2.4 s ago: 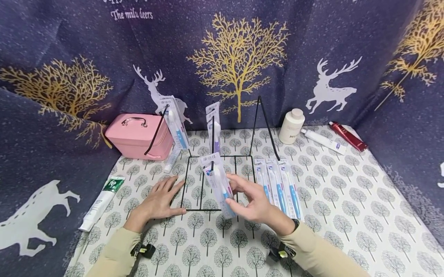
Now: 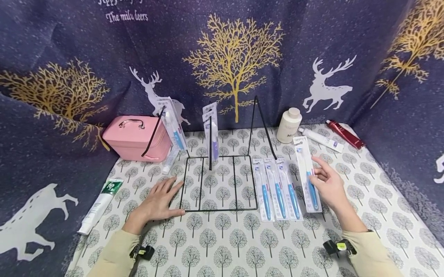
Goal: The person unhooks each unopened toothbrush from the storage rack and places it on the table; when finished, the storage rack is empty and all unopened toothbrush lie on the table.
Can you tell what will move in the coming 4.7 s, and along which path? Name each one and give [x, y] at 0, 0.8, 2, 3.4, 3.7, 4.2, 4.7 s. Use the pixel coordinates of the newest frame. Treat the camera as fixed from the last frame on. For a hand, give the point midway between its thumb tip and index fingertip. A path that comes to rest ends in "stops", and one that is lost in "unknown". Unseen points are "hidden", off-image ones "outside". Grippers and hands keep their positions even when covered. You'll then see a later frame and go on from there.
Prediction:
packaged blue toothbrush: [307, 175] [306, 186] stops
right hand: [311, 167] [306, 176] [306, 181] [241, 154] [230, 148] [216, 143] [213, 148]

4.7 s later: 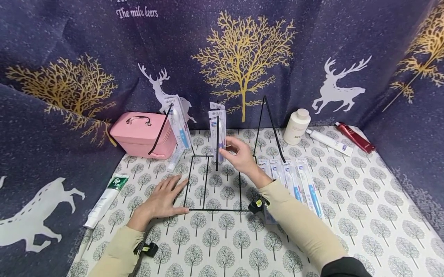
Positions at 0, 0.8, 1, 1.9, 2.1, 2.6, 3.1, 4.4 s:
packaged purple toothbrush: [219, 138] [220, 143] [220, 148] [221, 168] [221, 171] [224, 179] [226, 187] [281, 197]
right hand: [219, 147] [224, 148] [224, 152] [226, 172] [227, 176] [230, 183] [232, 193] [291, 208]

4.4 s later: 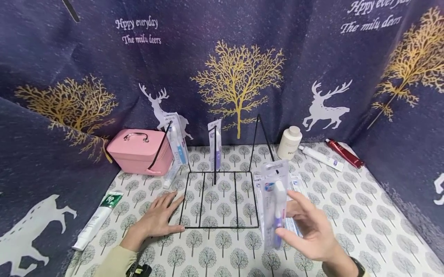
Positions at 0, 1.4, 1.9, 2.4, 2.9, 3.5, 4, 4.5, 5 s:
packaged purple toothbrush: [275, 205] [321, 196] [321, 203] stops
right hand: [286, 215] [321, 189] [321, 196] [322, 202] [321, 196] [286, 176] [253, 162] [233, 153] [221, 151]

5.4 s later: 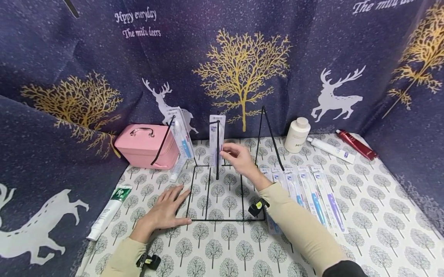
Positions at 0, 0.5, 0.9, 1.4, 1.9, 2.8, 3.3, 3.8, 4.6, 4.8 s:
packaged purple toothbrush: [218, 141] [217, 153] [217, 166] [217, 186] [223, 202] [323, 185] [339, 182] [348, 196] [350, 201] [350, 202]
right hand: [219, 151] [220, 165] [221, 178] [223, 199] [229, 214] [323, 193] [344, 184] [350, 188] [353, 195] [354, 198]

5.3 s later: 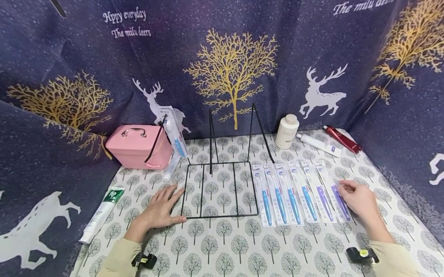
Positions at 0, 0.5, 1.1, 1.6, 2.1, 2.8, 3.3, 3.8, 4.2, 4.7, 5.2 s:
packaged blue toothbrush: [173, 135] [173, 135] [173, 135] [173, 135] [173, 135] [173, 136] [169, 137] [169, 143] [166, 154] [162, 173] [157, 187]
right hand: [340, 185] [316, 172] [265, 160] [225, 156] [199, 149] [182, 141] [175, 140] [175, 147] [174, 159] [171, 179] [166, 194]

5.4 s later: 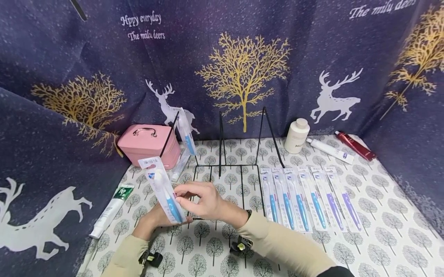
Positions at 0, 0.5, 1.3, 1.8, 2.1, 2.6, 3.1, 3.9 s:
packaged blue toothbrush: [164, 191] [176, 201] [294, 178] [337, 172] [349, 179] [360, 193] [363, 198] [363, 199]
right hand: [173, 198] [189, 210] [302, 188] [348, 178] [359, 178] [365, 186] [369, 191] [371, 194]

